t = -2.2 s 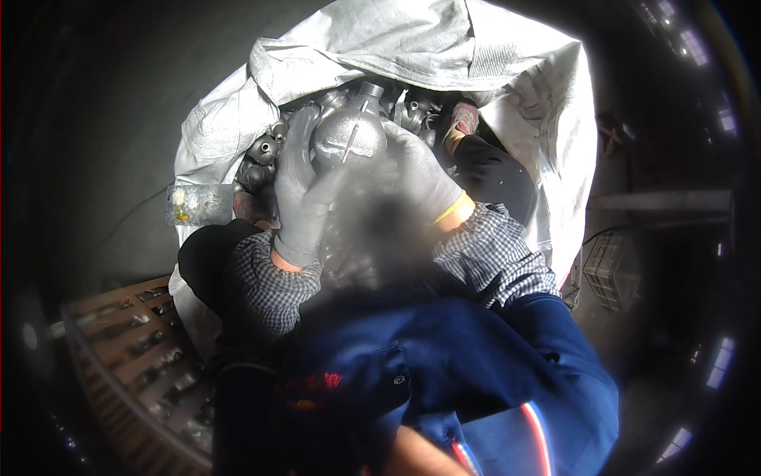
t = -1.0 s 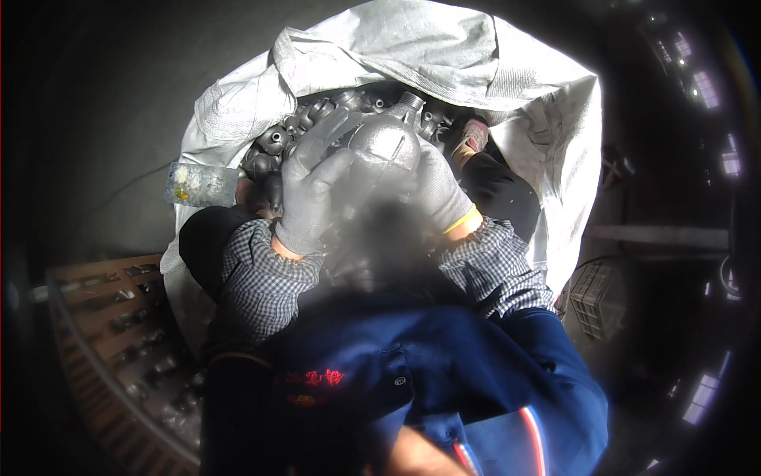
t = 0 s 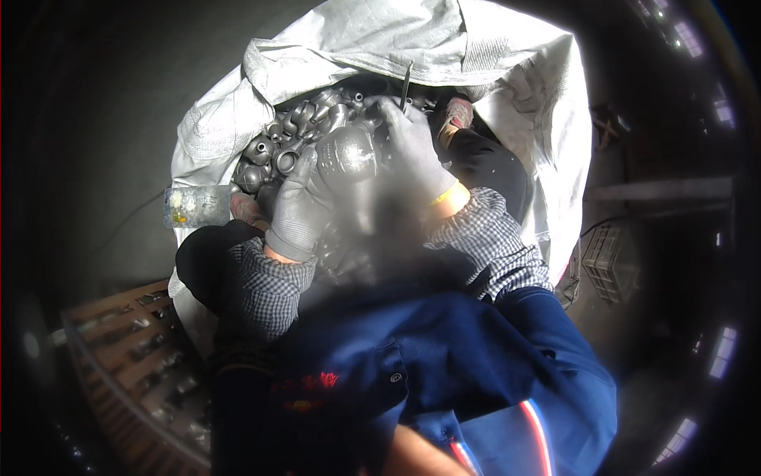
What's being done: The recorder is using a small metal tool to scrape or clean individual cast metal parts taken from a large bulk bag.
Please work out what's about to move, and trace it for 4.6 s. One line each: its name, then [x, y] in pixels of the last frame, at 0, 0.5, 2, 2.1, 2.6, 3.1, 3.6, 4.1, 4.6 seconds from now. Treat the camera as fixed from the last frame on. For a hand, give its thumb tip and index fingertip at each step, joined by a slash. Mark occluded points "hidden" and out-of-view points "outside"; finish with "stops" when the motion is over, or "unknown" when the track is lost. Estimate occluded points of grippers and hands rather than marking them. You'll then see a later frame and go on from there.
cast metal housing with tapered spout: [351, 157] [336, 156] [298, 154] [300, 154] [296, 152] [297, 153] [296, 153] [302, 154] [322, 160]
thin metal scraper: [407, 87] [382, 91] [332, 156] [332, 156] [331, 157] [332, 160] [331, 169] [338, 147] [332, 123]
left hand: [303, 151]/[339, 136] [281, 155]/[320, 134] [262, 149]/[284, 133] [262, 149]/[282, 134] [258, 147]/[280, 134] [259, 148]/[282, 133] [255, 149]/[282, 134] [258, 150]/[285, 135] [283, 147]/[312, 139]
right hand: [371, 117]/[367, 108] [367, 107]/[365, 92] [372, 188]/[341, 152] [374, 188]/[340, 154] [363, 182]/[343, 156] [368, 182]/[344, 152] [364, 189]/[344, 169] [361, 174]/[344, 154] [331, 167]/[335, 119]

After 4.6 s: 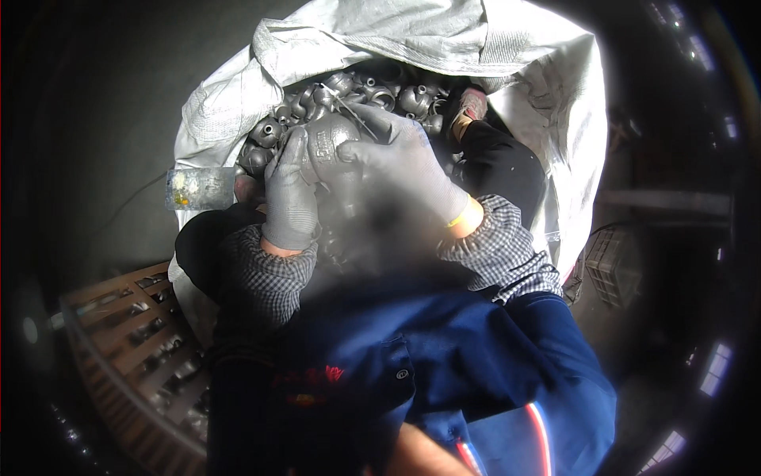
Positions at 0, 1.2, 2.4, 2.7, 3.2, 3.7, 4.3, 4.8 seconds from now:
cast metal housing with tapered spout: [333, 145] [375, 127] [376, 124] [375, 126] [376, 126] [373, 131] [371, 133] [351, 135]
thin metal scraper: [345, 107] [434, 70] [440, 73] [438, 74] [437, 74] [434, 76] [427, 78] [394, 88]
left hand: [292, 130]/[323, 123] [355, 155]/[336, 109] [357, 170]/[353, 116] [365, 172]/[355, 121] [357, 171]/[369, 124] [359, 169]/[380, 145] [325, 136]/[334, 121] [315, 116]/[318, 111]
right hand: [342, 154]/[349, 103] [403, 85]/[391, 83] [409, 85]/[400, 84] [407, 87]/[397, 85] [407, 87]/[398, 86] [404, 89]/[396, 90] [398, 91]/[391, 94] [377, 106]/[378, 109]

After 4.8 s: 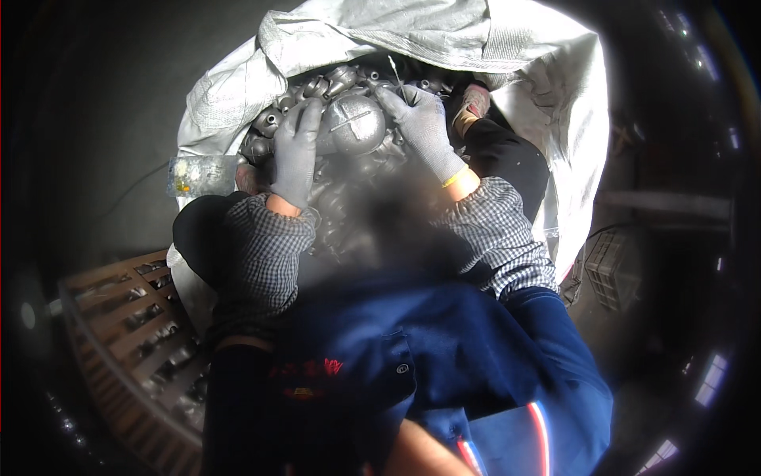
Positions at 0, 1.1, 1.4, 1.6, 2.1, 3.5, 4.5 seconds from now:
cast metal housing with tapered spout: [353, 124] [346, 136] [343, 130] [350, 136] [348, 141] [368, 146] [350, 144]
thin metal scraper: [397, 80] [398, 94] [396, 94] hidden hidden [418, 84] [386, 70]
left hand: [318, 104]/[321, 99] [329, 105]/[299, 81] [314, 99]/[297, 83] [340, 110]/[315, 83] [320, 102]/[322, 92] [345, 131]/[351, 103] [303, 116]/[332, 98]
right hand: [380, 96]/[381, 100] [377, 112]/[368, 123] [372, 112]/[368, 116] [364, 121]/[362, 113] [363, 131]/[360, 117] [386, 111]/[372, 102] [375, 91]/[368, 78]

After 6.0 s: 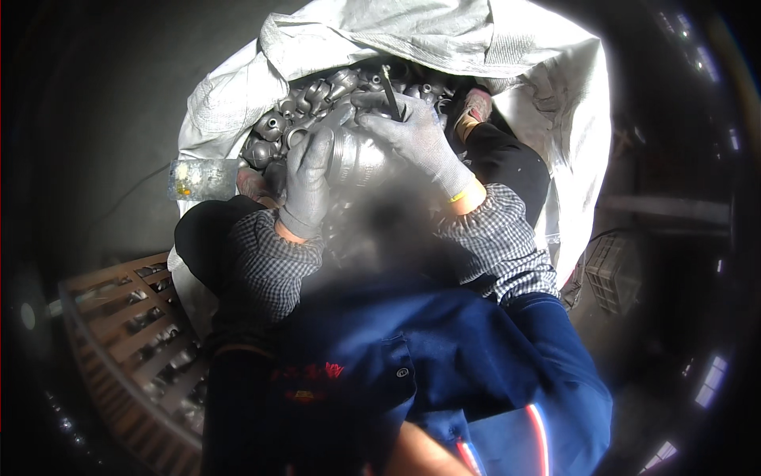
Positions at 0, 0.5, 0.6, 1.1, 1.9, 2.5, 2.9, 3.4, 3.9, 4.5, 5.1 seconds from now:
cast metal housing with tapered spout: [356, 157] [366, 138] [372, 126] [358, 116] [347, 123] [342, 130] [337, 138] [285, 153] [92, 411] hidden hidden
thin metal scraper: [390, 94] [438, 75] [446, 78] [430, 82] [416, 86] [402, 94] [390, 96] [387, 93] [395, 90] [405, 88] [410, 116]
left hand: [319, 129]/[341, 111] [305, 111]/[333, 105] [308, 112]/[334, 101] [270, 116]/[291, 104] [271, 113]/[288, 100] [265, 117]/[271, 98] [275, 110]/[277, 98] [239, 119]/[228, 103] unknown
right hand: [361, 121]/[356, 104] [396, 98]/[385, 88] [411, 89]/[398, 82] [405, 91]/[391, 94] [393, 98]/[382, 113] [387, 110]/[380, 137] [384, 114]/[367, 127] [389, 124]/[372, 130] [392, 136]/[380, 133] [414, 115]/[399, 112] [413, 140]/[398, 138]

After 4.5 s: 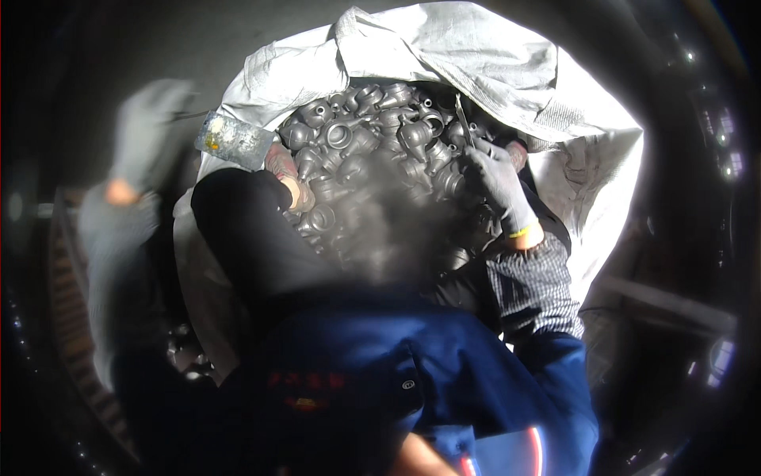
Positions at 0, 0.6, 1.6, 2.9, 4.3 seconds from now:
thin metal scraper: [463, 123] [460, 150] [483, 114] [498, 110] [491, 114]
left hand: [174, 101]/[183, 92] [317, 118]/[321, 110] [371, 113]/[378, 97] [359, 92]/[368, 82] [361, 91]/[379, 102]
right hand: [464, 151]/[450, 143] [459, 174]/[444, 168] [463, 131]/[448, 129] [476, 127]/[457, 121] [469, 123]/[454, 136]

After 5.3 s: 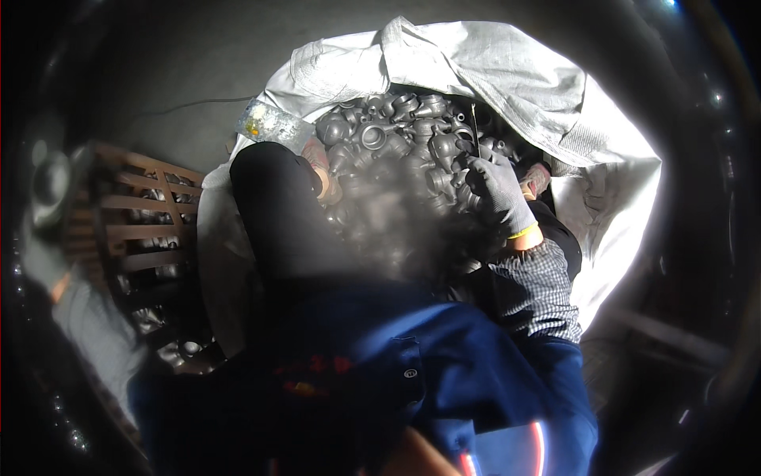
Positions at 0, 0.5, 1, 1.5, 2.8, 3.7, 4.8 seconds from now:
cast metal housing with tapered spout: [373, 139] [373, 139] [370, 142] [368, 144] [435, 120] [440, 117] [419, 137]
thin metal scraper: [474, 131] [474, 139] [478, 148] [485, 163] [511, 120] [513, 122] [469, 124]
left hand: [44, 214]/[35, 190] [43, 245]/[34, 227] [365, 151]/[373, 143] [359, 146]/[361, 146] [398, 110]/[410, 101] [401, 102]/[411, 97] [409, 115]/[419, 121]
right hand: [468, 164]/[459, 153] [468, 165]/[457, 157] [473, 171]/[460, 162] [475, 179]/[463, 172] [485, 137]/[477, 132] [494, 138]/[478, 131] [480, 151]/[476, 127]

